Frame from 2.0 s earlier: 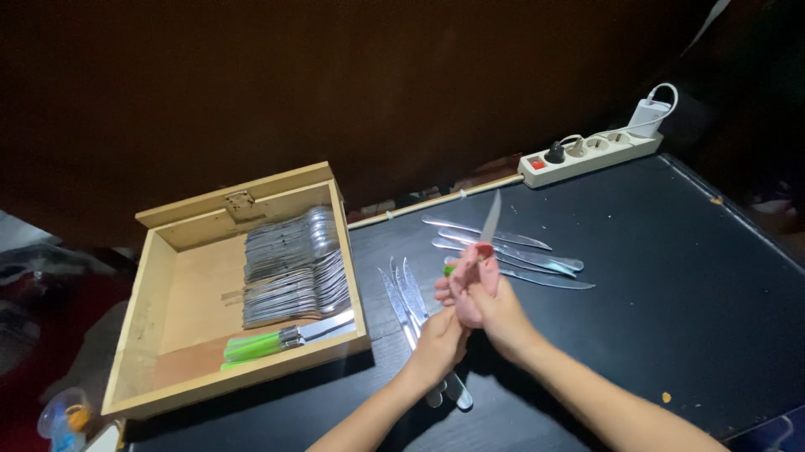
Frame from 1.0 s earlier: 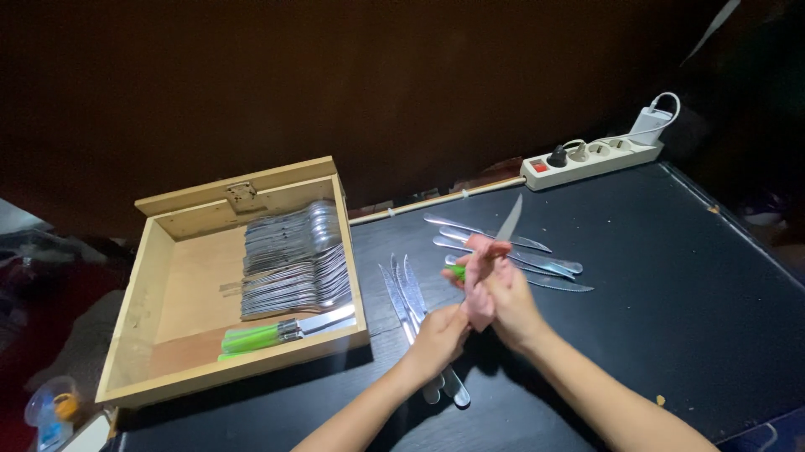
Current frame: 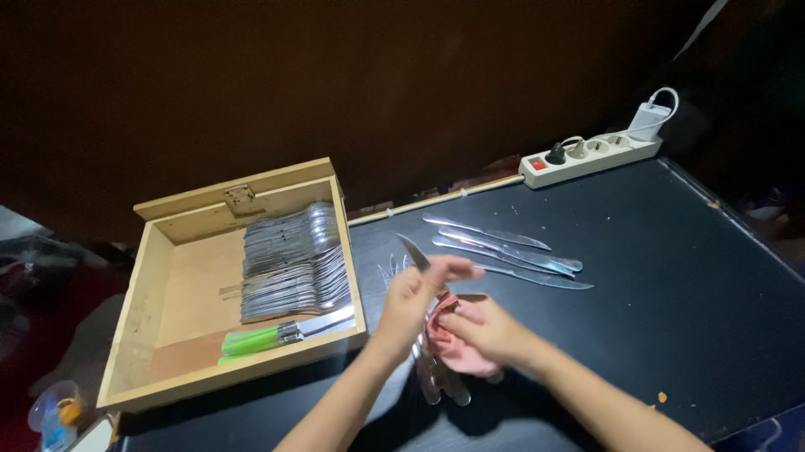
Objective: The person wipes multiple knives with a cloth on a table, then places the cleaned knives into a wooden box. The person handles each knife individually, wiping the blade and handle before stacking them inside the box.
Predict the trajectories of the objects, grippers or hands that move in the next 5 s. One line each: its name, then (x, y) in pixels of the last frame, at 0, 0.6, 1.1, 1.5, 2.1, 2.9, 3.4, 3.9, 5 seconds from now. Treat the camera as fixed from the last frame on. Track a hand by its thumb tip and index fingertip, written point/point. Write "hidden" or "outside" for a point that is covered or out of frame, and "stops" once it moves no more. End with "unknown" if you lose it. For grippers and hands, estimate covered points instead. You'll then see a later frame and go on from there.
pink cloth: (458, 339) (461, 323) (460, 312) (474, 306) (485, 289) (494, 274) (477, 306) (479, 287) (515, 277)
steel table knife: (443, 295) (410, 271) (385, 247) (479, 268) (477, 295) (415, 309) hidden hidden hidden
steel table knife: (518, 274) (518, 274) (518, 274) (518, 274) (518, 274) (517, 278) (509, 299) (510, 271) (513, 292)
left hand: (450, 262)/(475, 263) (383, 242)/(421, 237) (417, 255)/(433, 241) (463, 316)/(472, 323) (475, 316)/(479, 331) (415, 289)/(400, 273) (467, 308)/(456, 307) (463, 314)/(465, 301) (485, 327)/(480, 325)
right hand: (440, 328)/(431, 326) (455, 313)/(450, 312) (455, 280)/(445, 304) (460, 285)/(441, 266) (480, 259)/(464, 252) (496, 279)/(504, 269) (475, 304)/(486, 303) (488, 259)/(469, 266) (552, 237)/(526, 260)

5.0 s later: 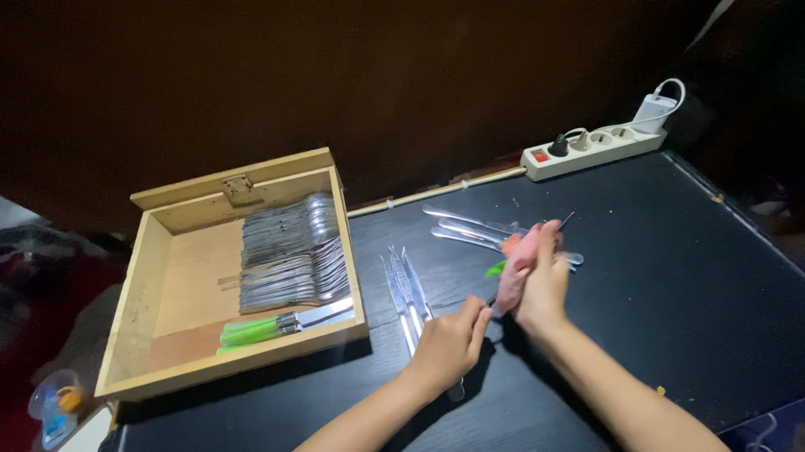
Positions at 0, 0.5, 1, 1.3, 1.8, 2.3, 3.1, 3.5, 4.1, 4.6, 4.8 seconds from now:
pink cloth: (517, 266) (519, 267) (469, 284) (487, 270) (495, 323) (477, 329) (475, 298) (484, 269) (502, 255) (487, 266) (482, 287)
steel table knife: (513, 279) (514, 280) (483, 255) (502, 239) (479, 299) (487, 288) (496, 281) (485, 282) (417, 295) hidden hidden
steel table knife: (484, 242) (484, 242) (484, 242) (484, 242) (484, 242) (484, 242) (484, 242) (484, 242) (484, 242) (502, 275) (499, 294)
left hand: (485, 316)/(480, 314) (487, 319)/(482, 318) (464, 301)/(464, 310) (450, 273)/(447, 245) (448, 254)/(478, 257) (434, 256)/(468, 263) (463, 314)/(475, 311) (470, 296)/(480, 302) (419, 284)/(404, 261) (435, 284)/(431, 251) (457, 293)/(456, 271)
right hand: (555, 226)/(528, 249) (558, 228)/(534, 240) (468, 280)/(441, 254) (494, 233)/(479, 256) (467, 302)/(465, 315) (446, 316)/(452, 329) (475, 275)/(460, 272) (484, 236)/(466, 242) (500, 258)/(508, 253) (484, 279)/(499, 268) (484, 293)/(484, 280)

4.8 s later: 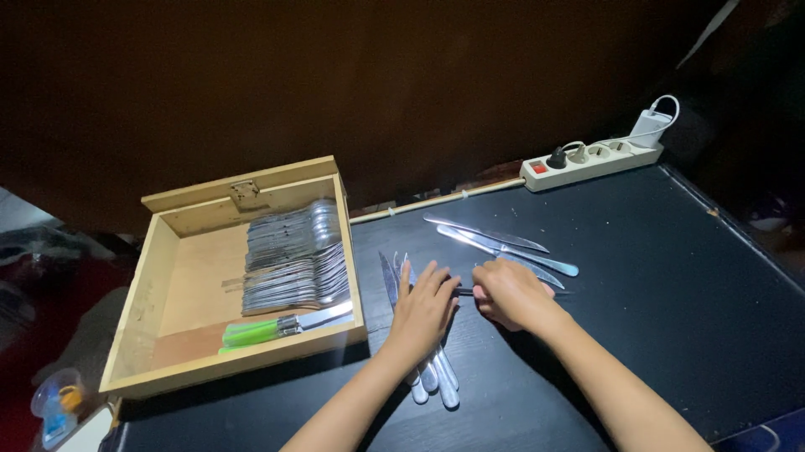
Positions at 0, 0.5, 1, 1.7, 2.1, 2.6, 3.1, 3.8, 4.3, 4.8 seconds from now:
pink cloth: (482, 295) (526, 258) (528, 264) (515, 276) (593, 242) (458, 320) (479, 336) (499, 362) (506, 276) (517, 270)
steel table knife: (497, 293) (486, 254) (516, 278) (520, 277) (514, 277) (523, 275) (476, 277) (436, 275) (411, 294) hidden
left hand: (457, 300)/(457, 279) (457, 289)/(459, 287) (487, 318)/(482, 321) (494, 324)/(486, 328) (476, 310)/(476, 326) (465, 266)/(469, 270) (447, 255)/(456, 284) (378, 240)/(399, 234) (401, 257)/(401, 251) (449, 280)/(430, 264)
right hand: (484, 302)/(484, 289) (541, 237)/(544, 218) (569, 229)/(541, 235) (545, 233)/(526, 241) (601, 225)/(570, 240) (459, 297)/(448, 302) (451, 303)/(467, 332) (468, 340)/(492, 353) (506, 261)/(509, 235) (516, 258)/(522, 242)

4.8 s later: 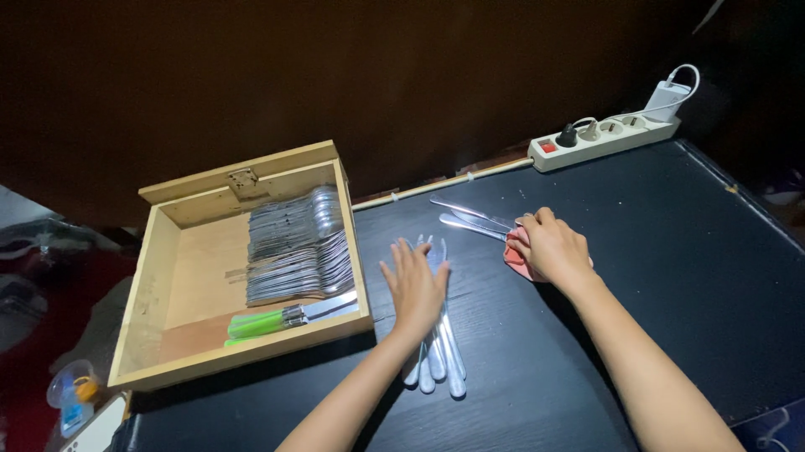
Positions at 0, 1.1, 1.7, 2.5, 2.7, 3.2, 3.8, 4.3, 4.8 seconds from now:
pink cloth: (518, 254) (529, 231) (501, 259) (559, 235) (506, 264) (533, 258) (487, 313) (470, 314) (475, 302)
steel table knife: (491, 220) (537, 221) (507, 246) (523, 263) (505, 252) (513, 246) (445, 262) (424, 249) (411, 241)
left hand: (448, 266)/(428, 250) (461, 260)/(444, 220) (493, 283)/(485, 307) (503, 296)/(490, 325) (496, 286)/(489, 315) (501, 285)/(497, 314) (445, 225)/(478, 230) (385, 210)/(420, 214) (352, 210)/(385, 203)
right hand: (517, 242)/(522, 225) (522, 230)/(533, 224) (517, 218)/(503, 224) (592, 191)/(567, 201) (528, 216)/(508, 225) (549, 215)/(510, 212) (462, 279)/(463, 303) (457, 286)/(460, 300) (465, 272)/(457, 287)

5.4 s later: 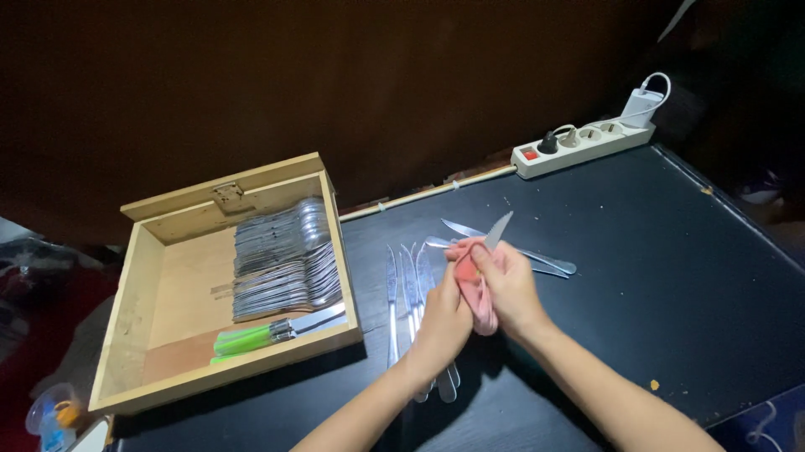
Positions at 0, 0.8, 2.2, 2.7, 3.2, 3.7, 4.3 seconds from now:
pink cloth: (474, 286) (519, 265) (537, 252) (497, 244) (511, 243) stops
steel table knife: (470, 274) (419, 277) hidden hidden hidden hidden hidden
steel table knife: (443, 244) (443, 244) (493, 261) (491, 252) (499, 258) stops
left hand: (473, 280)/(478, 265) (422, 257)/(416, 237) (477, 284)/(486, 303) (471, 270)/(466, 308) (480, 278)/(470, 314) (481, 283)/(474, 320) (479, 284)/(471, 321)
right hand: (460, 245)/(454, 247) (515, 252)/(514, 229) (539, 216)/(541, 214) (502, 210)/(486, 206) (528, 202)/(509, 209) stops

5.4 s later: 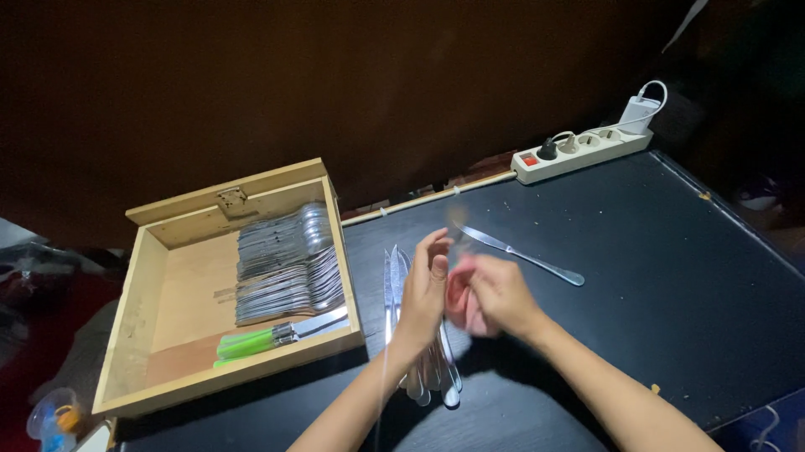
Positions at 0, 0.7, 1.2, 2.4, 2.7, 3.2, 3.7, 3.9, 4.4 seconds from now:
pink cloth: (465, 298) (463, 331) (493, 354) (505, 276) (502, 269) (533, 246) (540, 241) (515, 259) (516, 262)
steel table knife: (458, 270) (416, 265) (399, 266) hidden hidden hidden hidden hidden hidden
steel table knife: (517, 254) (517, 254) (517, 254) (496, 239) (493, 246) (518, 262) (517, 261) (503, 261) (503, 266)
left hand: (445, 251)/(449, 232) (370, 220)/(404, 223) (334, 219)/(364, 216) (436, 256)/(433, 241) (482, 285)/(483, 308) (489, 280)/(481, 318) (487, 284)/(475, 320) (479, 280)/(472, 315) (481, 283)/(473, 319)
right hand: (462, 271)/(449, 275) (444, 306)/(456, 318) (464, 328)/(477, 344) (489, 253)/(488, 240) (503, 220)/(489, 231) (555, 195)/(525, 204) (555, 209)/(534, 197) (540, 211)/(506, 208) (548, 217)/(511, 212)

